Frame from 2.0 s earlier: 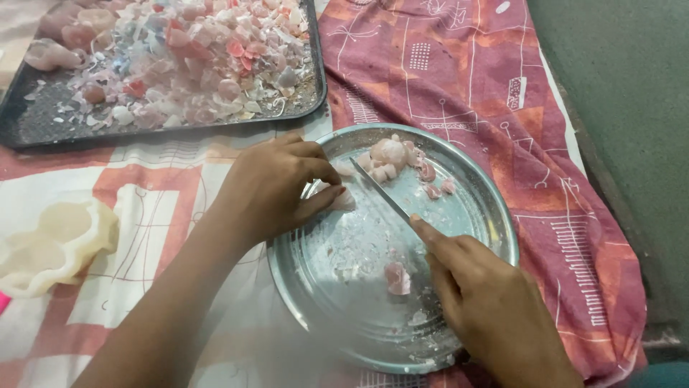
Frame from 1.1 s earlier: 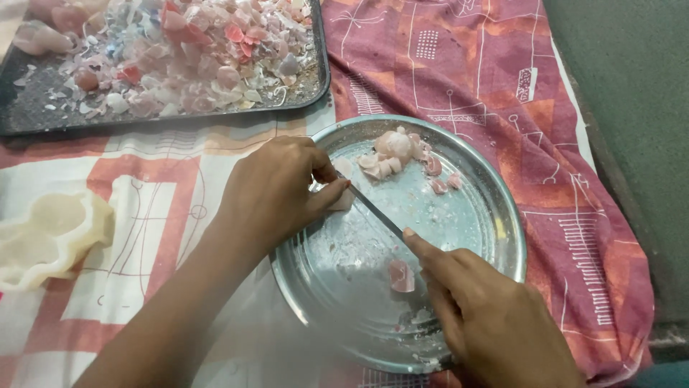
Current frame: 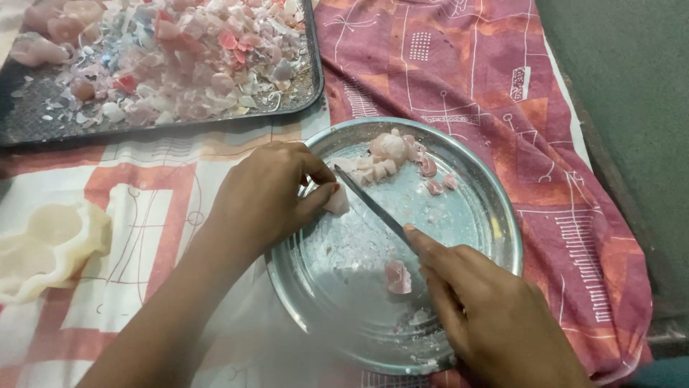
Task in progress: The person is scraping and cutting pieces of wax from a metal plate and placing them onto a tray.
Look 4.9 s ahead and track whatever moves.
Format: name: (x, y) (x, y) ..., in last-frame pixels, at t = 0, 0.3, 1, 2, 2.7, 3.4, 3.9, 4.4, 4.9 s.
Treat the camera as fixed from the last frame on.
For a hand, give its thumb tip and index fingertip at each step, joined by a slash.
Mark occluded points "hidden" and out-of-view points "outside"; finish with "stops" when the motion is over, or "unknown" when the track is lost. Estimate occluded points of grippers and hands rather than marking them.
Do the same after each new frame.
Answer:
knife: (379, 211) (368, 214) (388, 221) (358, 216) (372, 224) (390, 227) (362, 238) (365, 235) (384, 231)
pale pink wax chunk: (336, 200) (334, 202) (331, 205) (327, 202) (329, 203) (322, 210) (319, 211) (315, 214) (329, 205)
left hand: (332, 191)/(325, 185) (326, 189)/(321, 185) (321, 191)/(326, 184) (319, 187)/(306, 185) (323, 193)/(305, 193) (311, 203)/(305, 197) (311, 197)/(300, 196) (307, 201)/(300, 198) (319, 198)/(303, 194)
right hand: (424, 281)/(409, 231) (414, 279)/(397, 227) (442, 291)/(424, 244) (395, 286)/(385, 231) (420, 298)/(402, 241) (454, 298)/(430, 248) (414, 317)/(398, 265) (441, 352)/(405, 250) (440, 307)/(423, 257)

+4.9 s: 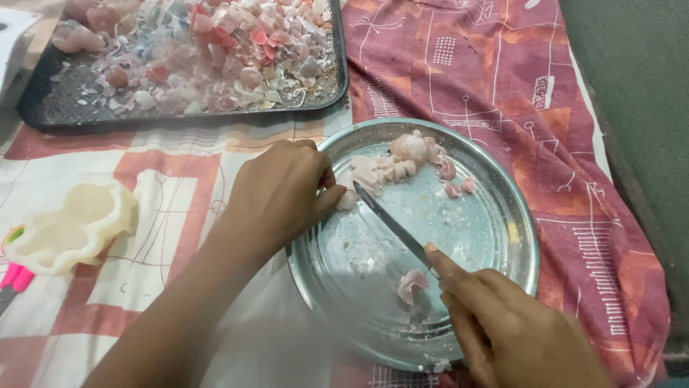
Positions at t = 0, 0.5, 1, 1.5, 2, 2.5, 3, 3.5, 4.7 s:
knife: (398, 230) (369, 222) (372, 239) (372, 233) (377, 237) (368, 212) (392, 195) (412, 214) (526, 202)
pile of chopped pale wax: (377, 171) (377, 171) (377, 171) (377, 171) (377, 171) (377, 171) (373, 164) (397, 163) (397, 163)
left hand: (336, 193)/(321, 188) (327, 187)/(316, 187) (324, 146)/(305, 143) (316, 149)/(299, 143) (324, 146)/(309, 142) (321, 144)/(309, 141) (321, 145)/(311, 141) (326, 147)/(315, 137) (413, 128)/(417, 133)
right hand: (451, 309)/(436, 258) (450, 310)/(401, 237) (447, 301)/(409, 255) (447, 295)/(409, 248) (454, 288)/(415, 248) (435, 265)/(401, 224) (459, 264)/(444, 238) (475, 281)/(450, 231) (544, 285)/(552, 233)

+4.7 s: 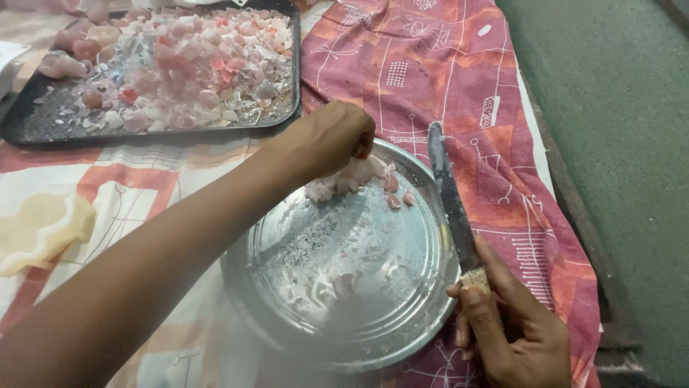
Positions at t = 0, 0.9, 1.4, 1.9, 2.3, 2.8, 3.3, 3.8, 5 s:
knife: (455, 216) (462, 210) (437, 220) (354, 242) (332, 241) (331, 238) (346, 226) (326, 233) (320, 238)
rounded pale wax figure: (360, 168) (367, 170) (319, 188) (282, 240) (286, 232) (289, 229) (273, 228) stops
left hand: (353, 146)/(357, 150) (366, 165)/(349, 154) (330, 212)/(313, 175) (286, 259)/(287, 224) (286, 245)/(290, 220) (288, 245)/(290, 224) (261, 246)/(284, 213) (279, 241)/(279, 216) (256, 231)/(256, 207)
right hand: (470, 299)/(481, 246) (482, 301)/(490, 253) (463, 307)/(475, 261) (405, 316)/(390, 264) (387, 322)/(366, 267) (397, 299)/(359, 249) (401, 297)/(381, 250) (386, 302)/(365, 260) (382, 310)/(360, 267)

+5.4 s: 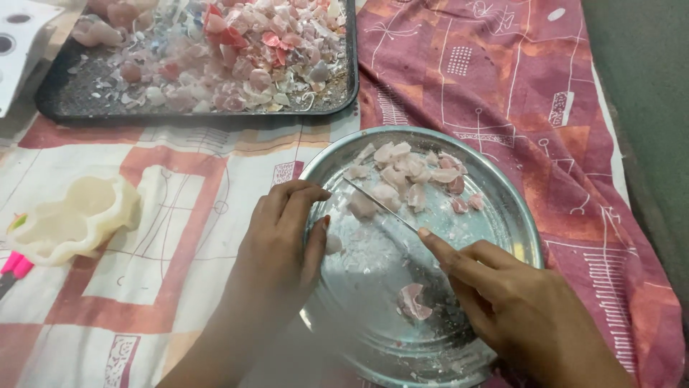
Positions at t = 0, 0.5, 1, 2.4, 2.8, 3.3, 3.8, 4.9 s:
knife: (388, 209) (378, 253) (421, 232) (407, 227) (410, 214) (441, 238) (454, 224) (467, 230)
left hand: (321, 223)/(323, 195) (306, 221)/(316, 180) (305, 223)/(315, 183) (301, 224)/(315, 182) (319, 224)/(323, 187) (355, 250)/(398, 212) (367, 174)/(376, 151) (314, 210)/(330, 179)
right hand: (452, 285)/(427, 235) (464, 308)/(423, 263) (501, 285)/(466, 241) (489, 267)/(453, 240) (500, 267)/(455, 231) (508, 298)/(476, 256) (514, 296)/(494, 252) (525, 314)/(515, 263)

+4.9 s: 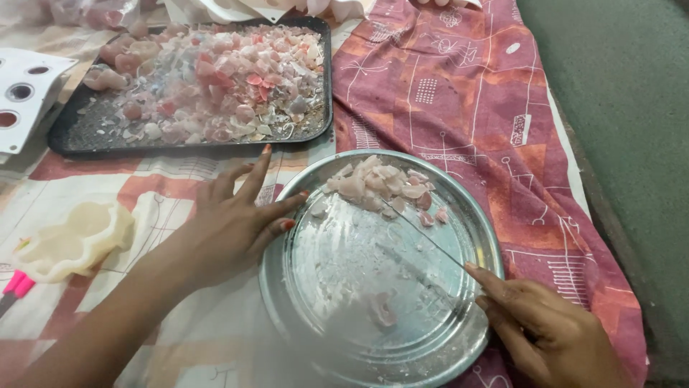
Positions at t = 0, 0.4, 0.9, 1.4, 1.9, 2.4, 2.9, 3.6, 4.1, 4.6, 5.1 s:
knife: (431, 240) (451, 239) (464, 241) (457, 236) (449, 241) (442, 231) (359, 206) (352, 208) (351, 205) (369, 202) (389, 209)
left hand: (289, 226)/(304, 198) (268, 224)/(282, 191) (276, 214)/(270, 202) (291, 222)/(298, 177) (311, 193)/(314, 173) (329, 198)/(330, 175) (324, 194)/(322, 184) (322, 193)/(324, 188) (319, 192)/(321, 186) (316, 186)/(318, 174) (316, 187)/(318, 173)
right hand: (487, 318)/(474, 269) (497, 313)/(493, 269) (496, 302)/(509, 275) (492, 300)/(496, 269) (484, 303)/(490, 271) (471, 296)/(474, 242) (396, 277)/(388, 227) (386, 276)/(373, 229) (389, 281)/(375, 223) (410, 278)/(394, 221) (431, 288)/(416, 238)

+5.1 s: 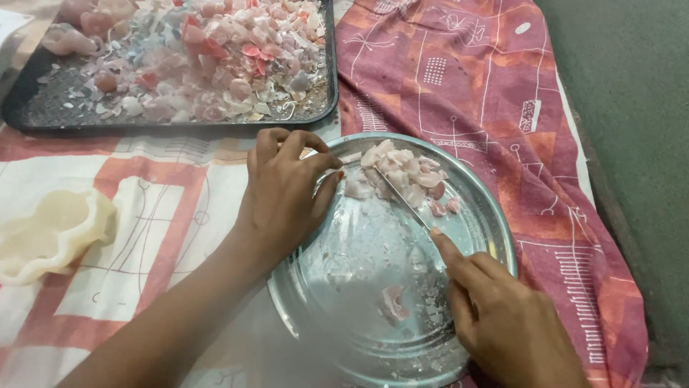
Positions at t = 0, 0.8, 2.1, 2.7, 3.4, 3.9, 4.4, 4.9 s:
knife: (408, 204) (450, 182) (461, 284) (429, 252) (471, 228) (399, 268) (392, 281) (402, 275)
dark pink wax piece: (393, 304) (393, 304) (393, 304) (393, 304) (377, 277) (364, 255) (365, 261) (365, 261)
pile of chopped pale wax: (396, 175) (381, 185) stops
left hand: (334, 181)/(337, 166) (331, 179)/(329, 160) (338, 174)/(322, 146) (330, 175)/(333, 163) (371, 234)/(387, 215) (361, 271)/(351, 267) (370, 238)/(357, 219) (414, 191)/(402, 146)
right hand: (452, 287)/(436, 235) (480, 249)/(478, 214) (561, 355)/(526, 304) (529, 294)/(473, 256) (533, 311)/(524, 255) (450, 324)/(453, 297) (442, 327)/(443, 297) (439, 322)/(440, 282)

